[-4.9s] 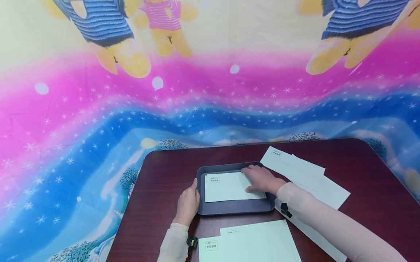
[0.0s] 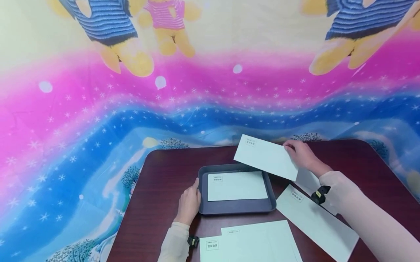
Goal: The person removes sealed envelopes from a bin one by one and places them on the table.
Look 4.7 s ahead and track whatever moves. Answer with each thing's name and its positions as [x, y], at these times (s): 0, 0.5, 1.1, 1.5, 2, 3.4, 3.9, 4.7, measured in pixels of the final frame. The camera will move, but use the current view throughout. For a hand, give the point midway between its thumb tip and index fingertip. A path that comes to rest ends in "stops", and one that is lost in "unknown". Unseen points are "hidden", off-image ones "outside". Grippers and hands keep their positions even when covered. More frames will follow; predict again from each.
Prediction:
white envelope: [267, 157] [275, 152] [277, 156] [272, 159] [267, 159] stops
right hand: [287, 147] [297, 143] [297, 146] [290, 147] [284, 149] [273, 147] [262, 153] [248, 174]

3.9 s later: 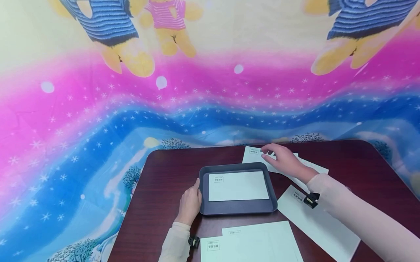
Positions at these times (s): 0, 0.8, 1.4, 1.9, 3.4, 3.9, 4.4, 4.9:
dark gray plastic tray: [238, 188] [238, 188] [238, 188] [238, 188] [238, 188] [238, 188] [236, 190] [224, 191]
white envelope: hidden hidden hidden hidden hidden hidden [236, 188] [225, 188]
left hand: [201, 184] [201, 184] [201, 184] [201, 184] [201, 184] [201, 185] [199, 185] [188, 187]
right hand: [263, 154] [249, 174] [243, 181] [243, 182] [244, 181] [245, 179] [243, 172] [245, 167]

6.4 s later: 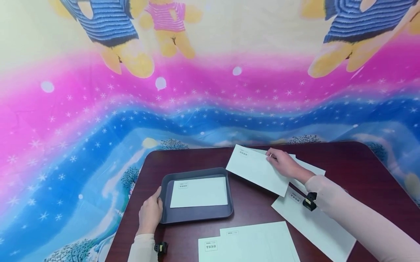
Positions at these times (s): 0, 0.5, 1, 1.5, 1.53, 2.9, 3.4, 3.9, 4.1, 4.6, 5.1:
white envelope: [259, 170] [262, 177] [260, 186] [260, 191] stops
right hand: [268, 159] [271, 167] [270, 177] [270, 183] [270, 183] [258, 176] [239, 176] [223, 185] [219, 188] [216, 192] [215, 192]

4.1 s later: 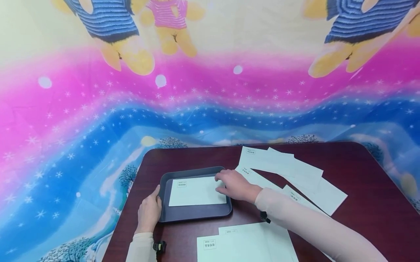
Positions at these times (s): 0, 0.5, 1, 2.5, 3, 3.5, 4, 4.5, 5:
white envelope: [198, 191] [197, 191] [198, 191] [199, 194] [200, 192] [210, 180] [220, 171] [231, 168] [243, 173]
right hand: [218, 186] [215, 190] [214, 191] [213, 186] [214, 182] [226, 172] [239, 165] [251, 164] [263, 171]

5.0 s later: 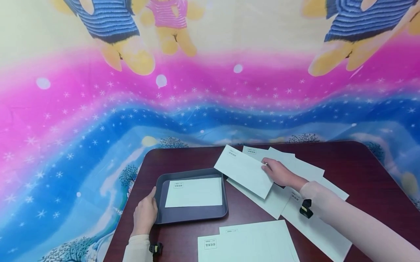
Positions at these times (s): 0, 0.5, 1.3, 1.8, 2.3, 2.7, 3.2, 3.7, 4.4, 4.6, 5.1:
white envelope: [244, 171] [256, 182] [254, 188] [254, 190] stops
right hand: [264, 169] [274, 179] [274, 188] [273, 190] [272, 189] [264, 185] [250, 177] [235, 179] [227, 182] [224, 182] [215, 186]

